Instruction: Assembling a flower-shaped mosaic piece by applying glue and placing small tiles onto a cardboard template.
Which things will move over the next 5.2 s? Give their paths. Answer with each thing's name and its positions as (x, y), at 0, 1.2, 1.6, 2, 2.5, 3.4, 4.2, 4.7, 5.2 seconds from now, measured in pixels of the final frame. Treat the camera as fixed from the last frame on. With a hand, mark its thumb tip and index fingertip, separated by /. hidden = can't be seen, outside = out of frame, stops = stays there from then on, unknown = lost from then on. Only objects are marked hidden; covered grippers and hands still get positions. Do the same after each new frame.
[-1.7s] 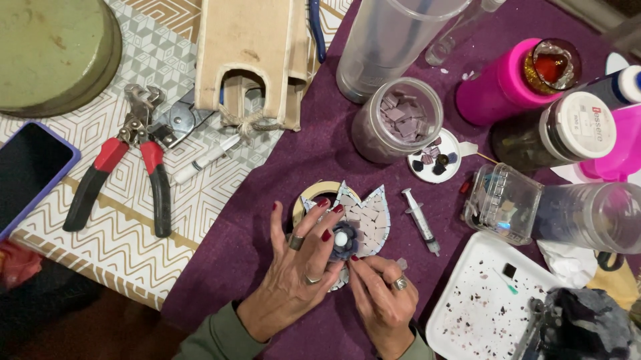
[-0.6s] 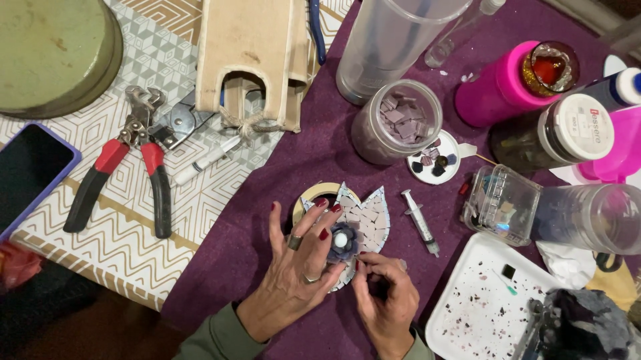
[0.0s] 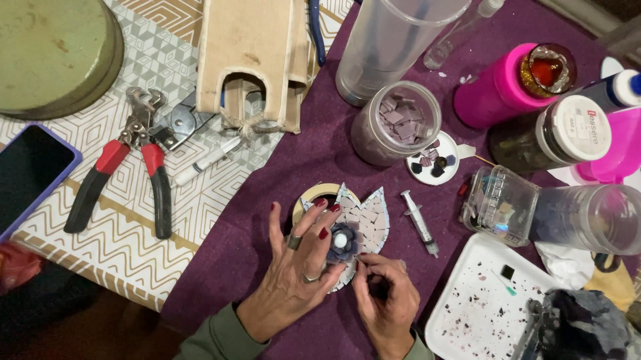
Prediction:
flower-shaped mosaic piece: (344, 239) (327, 235) (326, 232) (326, 229) (328, 231) (329, 232) (327, 229) (327, 237) (333, 236)
small glue syringe with gray tip: (419, 222) (404, 185) (372, 164) (358, 167) (352, 170) (353, 173) (392, 179) (398, 266) (417, 238)
left hand: (346, 267)/(332, 234) (308, 222)/(318, 210) (298, 208)/(317, 184) (310, 215)/(316, 198) (311, 213)/(316, 195) (310, 215)/(316, 197) (315, 221)/(317, 203) (316, 220)/(316, 207) (332, 199)/(347, 190)
right hand: (358, 265)/(375, 266) (412, 194)/(410, 160) (389, 141)/(360, 172) (366, 127)/(354, 166) (353, 132)/(348, 161) (352, 137)/(346, 160) (401, 153)/(374, 175) (389, 273)/(391, 258) (381, 274)/(389, 255)

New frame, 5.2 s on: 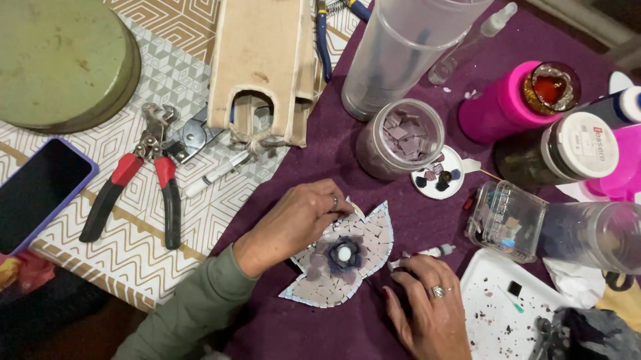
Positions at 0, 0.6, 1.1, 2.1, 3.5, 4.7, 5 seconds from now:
left hand: (337, 217)/(352, 209) (350, 221)/(350, 216) (350, 227)/(353, 224) (340, 219)/(356, 204) (325, 286)/(332, 275) stops
right hand: (386, 292)/(394, 273) (370, 283)/(377, 274) (369, 281)/(376, 274) (378, 284)/(388, 278) (353, 286)/(360, 280) (349, 285)/(361, 274) (349, 285)/(359, 275)

